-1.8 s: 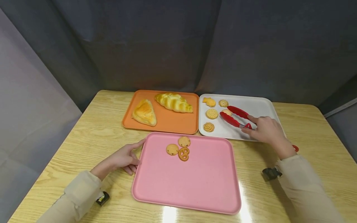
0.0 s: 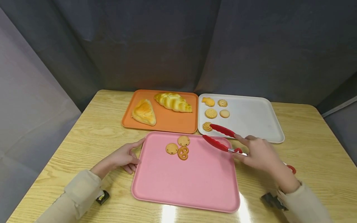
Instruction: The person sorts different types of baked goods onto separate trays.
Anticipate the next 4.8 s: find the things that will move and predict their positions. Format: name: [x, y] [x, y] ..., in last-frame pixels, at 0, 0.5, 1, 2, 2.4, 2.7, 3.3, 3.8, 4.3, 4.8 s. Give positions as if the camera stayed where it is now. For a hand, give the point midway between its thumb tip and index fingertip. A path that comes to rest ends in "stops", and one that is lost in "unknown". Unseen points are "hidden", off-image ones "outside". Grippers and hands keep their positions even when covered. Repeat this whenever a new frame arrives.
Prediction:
red kitchen tongs: [234, 147] [227, 155] [217, 160] [210, 163] [213, 162] [217, 161] [229, 154] [241, 146] [247, 142] [248, 138]
pretzel-shaped cookie: [184, 153] [184, 153] [184, 153] [181, 155] [183, 153] [187, 151] [200, 142] [212, 131] [219, 127] [223, 126]
right hand: [237, 145] [228, 151] [218, 158] [211, 161] [214, 160] [217, 158] [230, 151] [242, 144] [248, 140] [250, 138]

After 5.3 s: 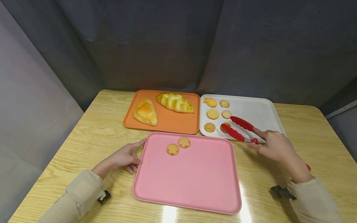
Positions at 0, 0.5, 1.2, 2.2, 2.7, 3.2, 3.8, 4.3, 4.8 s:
red kitchen tongs: [252, 138] [244, 145] [227, 150] [214, 149] [211, 149] [210, 148] [214, 147] [224, 144] [235, 139]
round chocolate chip cookie: [184, 142] [184, 142] [184, 142] [184, 142] [184, 142] [183, 143] [188, 141] [197, 135] [208, 129]
right hand: [253, 136] [245, 143] [229, 149] [214, 148] [212, 147] [211, 147] [217, 147] [226, 143] [236, 138]

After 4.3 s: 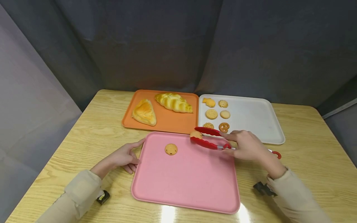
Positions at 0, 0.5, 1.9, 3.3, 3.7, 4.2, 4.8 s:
red kitchen tongs: [223, 144] [234, 139] [250, 123] [252, 113] [254, 115] [252, 121] [244, 126]
round chocolate chip cookie: [196, 135] [207, 128] [229, 109] [238, 104] stops
right hand: [225, 143] [235, 138] [253, 122] [255, 115] [256, 116] [255, 121] [247, 125]

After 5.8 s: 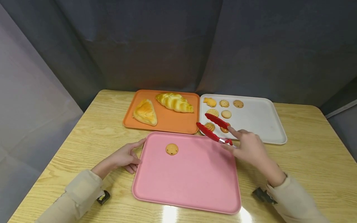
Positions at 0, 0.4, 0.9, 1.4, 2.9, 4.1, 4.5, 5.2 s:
red kitchen tongs: [226, 139] [220, 143] [211, 149] [202, 155] [191, 160] [208, 148] [221, 141] [240, 130]
round chocolate chip cookie: [172, 149] [172, 149] [172, 149] [172, 149] [172, 149] [188, 133] [202, 124] [225, 113]
right hand: [229, 136] [223, 140] [214, 147] [204, 152] [195, 157] [211, 145] [223, 137] [244, 128]

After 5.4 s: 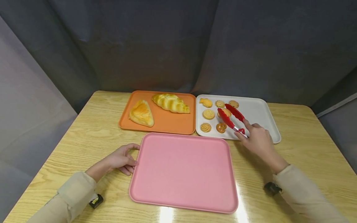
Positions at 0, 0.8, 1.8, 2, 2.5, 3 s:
red kitchen tongs: [240, 128] [246, 126] [257, 136] [263, 144] [272, 164] [271, 178]
round chocolate chip cookie: [226, 113] [235, 114] stops
right hand: [243, 127] [250, 126] [260, 132] [266, 141] [274, 159] [275, 175]

